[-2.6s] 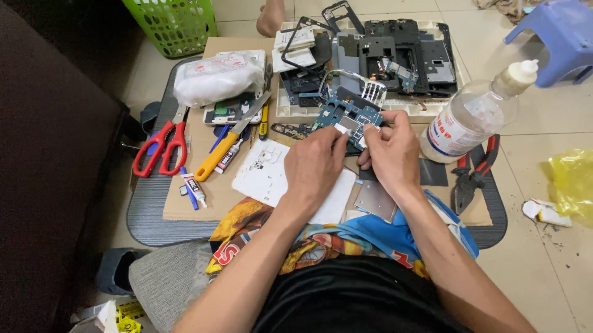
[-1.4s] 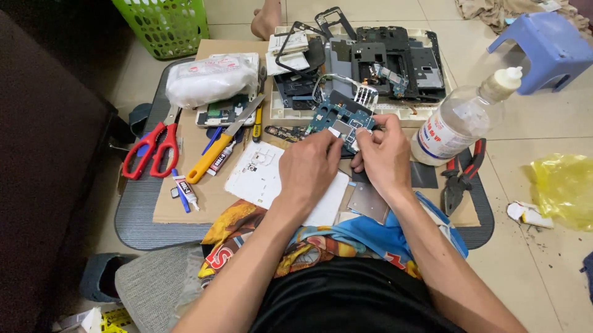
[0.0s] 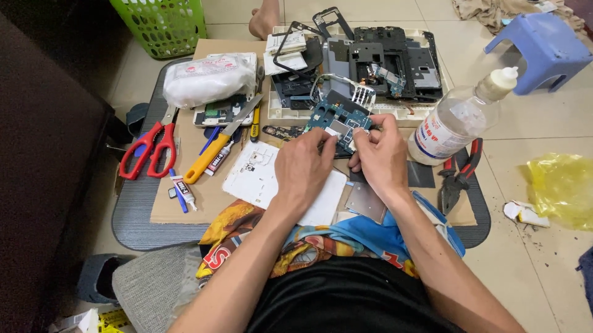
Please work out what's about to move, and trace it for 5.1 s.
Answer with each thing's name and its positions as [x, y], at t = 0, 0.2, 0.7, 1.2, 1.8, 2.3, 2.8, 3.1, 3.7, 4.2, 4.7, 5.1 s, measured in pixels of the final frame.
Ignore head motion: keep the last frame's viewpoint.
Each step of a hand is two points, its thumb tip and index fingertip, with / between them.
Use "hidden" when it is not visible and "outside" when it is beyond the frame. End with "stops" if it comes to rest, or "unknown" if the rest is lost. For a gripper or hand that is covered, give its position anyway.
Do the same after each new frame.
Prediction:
left hand: [328, 138]/[328, 143] [333, 139]/[332, 145] [333, 141]/[330, 144] [337, 141]/[333, 142] [332, 137]/[329, 145] [334, 140]/[333, 144] [333, 139]/[329, 142] [334, 139]/[329, 140] [332, 137]/[330, 145] [334, 139]/[332, 147] [332, 138]/[330, 145] [342, 134]/[340, 141]

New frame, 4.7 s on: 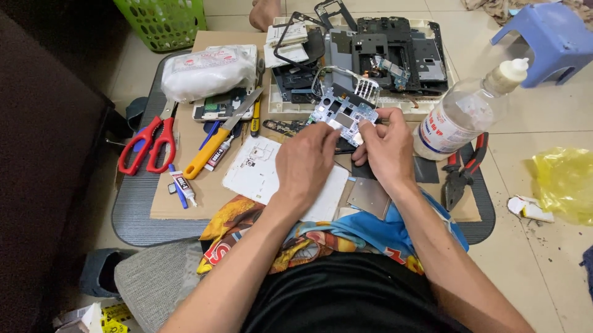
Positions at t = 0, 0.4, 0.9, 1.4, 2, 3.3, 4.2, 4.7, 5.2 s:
left hand: [333, 132]/[332, 140] [344, 128]/[342, 135] [350, 128]/[343, 136] [352, 131]/[347, 137] [359, 129]/[346, 141] [349, 114]/[344, 123] [356, 118]/[349, 125] [355, 120]/[350, 127] [359, 123]/[353, 124]
right hand: [366, 124]/[372, 116] [371, 126]/[371, 111] [370, 127]/[367, 113] [372, 127]/[365, 107] [371, 131]/[366, 107] [369, 132]/[363, 111] [370, 122]/[386, 96] [364, 123]/[359, 113] [366, 121]/[358, 118]

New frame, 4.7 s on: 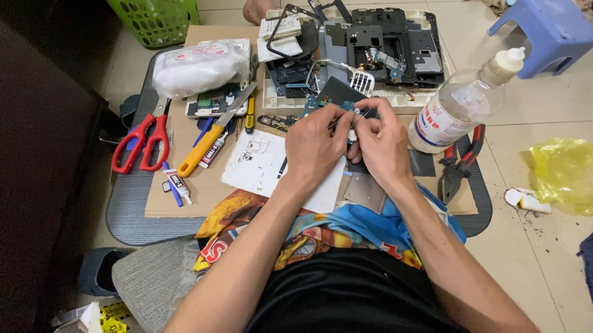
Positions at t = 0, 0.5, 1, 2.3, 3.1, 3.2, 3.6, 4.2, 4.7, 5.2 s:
left hand: [350, 115]/[345, 121] [354, 117]/[348, 119] [350, 118]/[345, 120] [335, 109]/[335, 117] [333, 109]/[329, 115] [336, 110]/[331, 116] [320, 112]/[318, 117] [250, 103]/[255, 109] [246, 109]/[252, 113] [266, 110]/[272, 113]
right hand: [359, 117]/[355, 107] [362, 115]/[353, 112] [365, 114]/[354, 110] [358, 120]/[356, 107] [345, 128]/[349, 118] [333, 133]/[336, 135] [297, 186]/[301, 149] [294, 176]/[300, 159] [315, 159]/[312, 153] [303, 167]/[309, 165]

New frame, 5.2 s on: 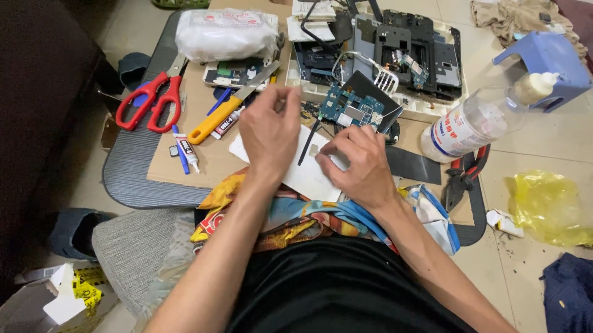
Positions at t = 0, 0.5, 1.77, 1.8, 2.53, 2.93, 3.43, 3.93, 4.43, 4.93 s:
small SIM card tray: [174, 151] [174, 151] hidden hidden hidden hidden [329, 131] [327, 135] stops
left hand: [294, 88]/[298, 93] [277, 83]/[278, 87] [282, 89]/[281, 94] [283, 89]/[281, 94] [287, 100]/[282, 110] [313, 102]/[308, 110] [320, 130]/[315, 133] stops
right hand: [318, 154]/[322, 153] [282, 117]/[282, 117] [171, 149]/[170, 146] [171, 149]/[169, 146] [297, 83]/[302, 72] [335, 136]/[336, 124] [332, 135]/[330, 126] [331, 135]/[330, 131] [332, 139]/[331, 134] [336, 136]/[341, 130]

